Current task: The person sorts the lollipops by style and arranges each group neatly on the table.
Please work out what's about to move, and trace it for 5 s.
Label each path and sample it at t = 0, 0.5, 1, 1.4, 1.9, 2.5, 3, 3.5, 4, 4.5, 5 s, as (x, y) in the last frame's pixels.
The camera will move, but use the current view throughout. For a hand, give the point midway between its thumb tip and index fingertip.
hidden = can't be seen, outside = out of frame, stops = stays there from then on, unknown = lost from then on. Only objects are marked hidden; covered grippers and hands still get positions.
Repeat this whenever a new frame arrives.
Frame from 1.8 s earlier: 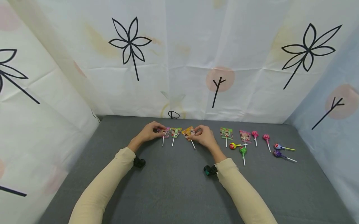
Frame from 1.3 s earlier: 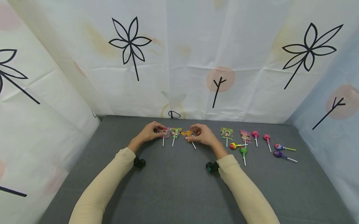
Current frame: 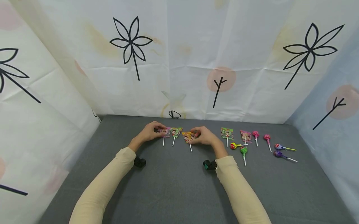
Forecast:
right hand: (189, 137) (188, 136) (188, 136) (187, 135) (200, 131) (224, 128) (228, 130) (227, 133) (227, 134) (229, 131) (231, 130)

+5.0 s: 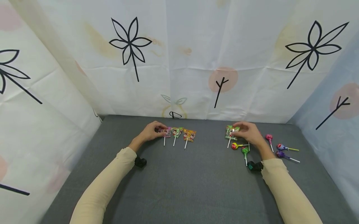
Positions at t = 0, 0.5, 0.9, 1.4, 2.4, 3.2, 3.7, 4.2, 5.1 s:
flat lollipop in green wrapper: (232, 133) (234, 132) (225, 131) (210, 134) (203, 137) stops
right hand: (232, 131) (235, 130) (226, 129) (210, 131) (203, 134) (204, 133) (212, 130) (227, 127) (255, 128)

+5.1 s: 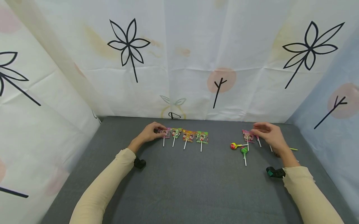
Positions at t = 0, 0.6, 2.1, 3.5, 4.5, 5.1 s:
flat lollipop in pink wrapper: (248, 136) (248, 136) (248, 136) (252, 133) (246, 130) (224, 136)
right hand: (254, 128) (251, 127) (245, 134) (249, 129) (244, 126) (223, 134)

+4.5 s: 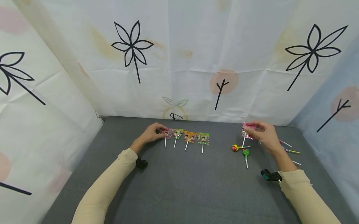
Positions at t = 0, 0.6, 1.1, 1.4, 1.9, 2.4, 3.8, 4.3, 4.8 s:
flat lollipop in pink wrapper: (248, 131) (225, 137) (220, 140) (218, 139) (215, 141) stops
right hand: (246, 128) (225, 135) (219, 138) (217, 139) (214, 140) (214, 139) (234, 141) (238, 146) (238, 148)

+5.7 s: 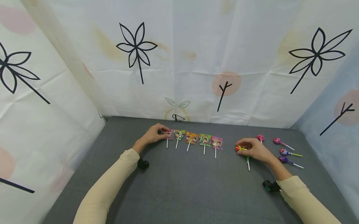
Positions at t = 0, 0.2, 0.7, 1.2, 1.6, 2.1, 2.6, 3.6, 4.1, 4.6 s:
yellow and red round lollipop: (239, 148) (239, 147) (237, 141) (233, 140) (225, 145) (216, 155) (210, 158) (193, 159) (180, 157) (170, 158)
right hand: (237, 150) (237, 148) (237, 142) (233, 142) (226, 145) (220, 153) (215, 155) (196, 159) (183, 158) (171, 159)

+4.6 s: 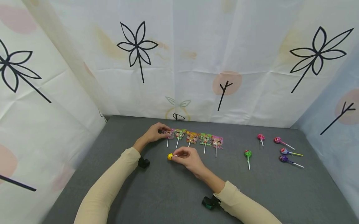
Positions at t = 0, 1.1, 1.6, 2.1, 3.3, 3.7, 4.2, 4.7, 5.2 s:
right hand: (172, 158) (165, 161) (166, 156) (162, 158) (164, 154) (164, 154) (171, 153) (194, 151) (219, 152)

